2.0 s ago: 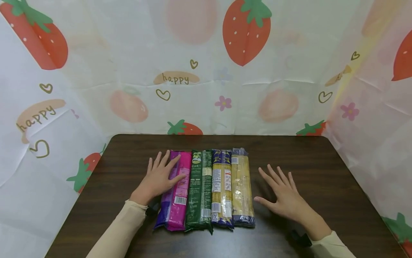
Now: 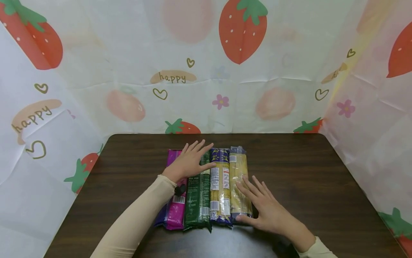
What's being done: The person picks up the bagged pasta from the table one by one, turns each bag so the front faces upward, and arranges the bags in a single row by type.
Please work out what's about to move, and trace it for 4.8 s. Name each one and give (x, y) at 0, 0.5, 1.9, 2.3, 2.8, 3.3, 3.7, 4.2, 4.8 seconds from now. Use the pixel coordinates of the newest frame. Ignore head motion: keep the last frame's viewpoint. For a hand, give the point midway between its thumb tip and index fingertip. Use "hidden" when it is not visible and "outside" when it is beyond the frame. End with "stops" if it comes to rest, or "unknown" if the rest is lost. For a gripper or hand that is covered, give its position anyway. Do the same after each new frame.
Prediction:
pale yellow spaghetti bag with navy label: (239, 185) (239, 185) (239, 185) (239, 186) (239, 185) (241, 184) (241, 181) (237, 177) (231, 174)

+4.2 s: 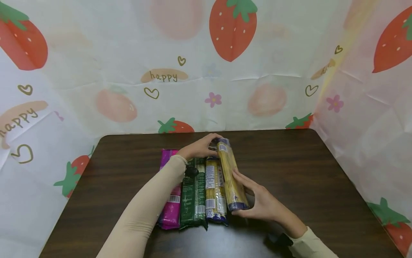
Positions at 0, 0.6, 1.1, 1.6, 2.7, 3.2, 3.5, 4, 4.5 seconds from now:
pale yellow spaghetti bag with navy label: (231, 174) (225, 172) (223, 172) (222, 171) (235, 165) (244, 163) stops
left hand: (219, 145) (211, 145) (210, 142) (207, 139) (220, 139) (230, 141) (232, 144) (234, 147) (233, 148)
right hand: (229, 186) (228, 185) (232, 180) (230, 183) (240, 179) (247, 177) (249, 175) stops

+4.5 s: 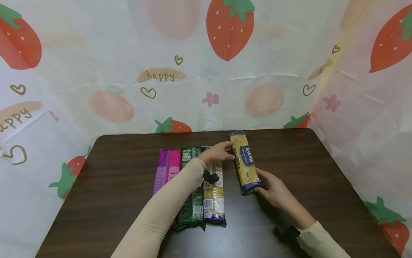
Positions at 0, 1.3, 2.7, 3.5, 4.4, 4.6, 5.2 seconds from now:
yellow spaghetti bag with patterned blue ends: (214, 187) (214, 187) (212, 185) (215, 185) (217, 181) (217, 180) (218, 177)
left hand: (230, 147) (211, 151) (212, 154) (213, 152) (206, 150) (206, 151) (204, 145)
right hand: (249, 175) (214, 193) (206, 200) (212, 198) (219, 192) (219, 191) (223, 186)

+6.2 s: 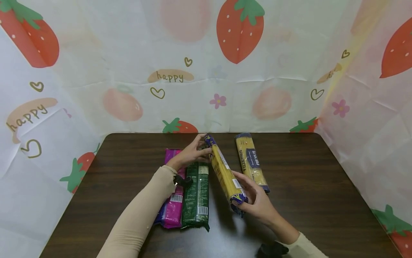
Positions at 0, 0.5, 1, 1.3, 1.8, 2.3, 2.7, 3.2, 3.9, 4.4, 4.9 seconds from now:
right hand: (228, 181) (228, 184) (231, 179) (230, 178) (224, 182) (226, 183) (227, 179) (226, 178) (225, 179) (225, 181) (215, 185)

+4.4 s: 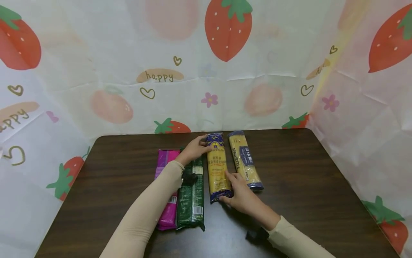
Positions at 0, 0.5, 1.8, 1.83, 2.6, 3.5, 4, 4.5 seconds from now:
green spaghetti bag with red front label: (191, 188) (191, 188) (191, 188) (191, 188) (191, 188) (196, 182) (202, 180) (203, 181)
left hand: (207, 140) (196, 143) (190, 155) (190, 155) (191, 155) (190, 148) stops
right hand: (219, 180) (208, 185) (187, 203) (187, 203) (188, 201) (198, 196) (205, 195) (207, 196)

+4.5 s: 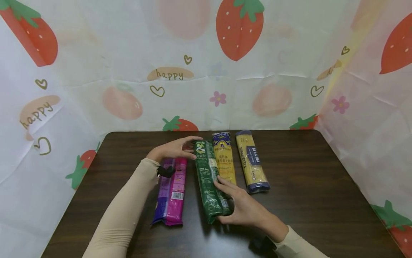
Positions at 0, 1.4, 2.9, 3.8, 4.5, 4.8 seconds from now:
green spaghetti bag with red front label: (210, 178) (212, 171) (208, 169) (206, 167) (202, 168) (201, 165)
left hand: (198, 146) (196, 141) (191, 138) (189, 137) stops
right hand: (213, 193) (214, 182) (217, 177) (216, 176) (209, 182) (208, 181)

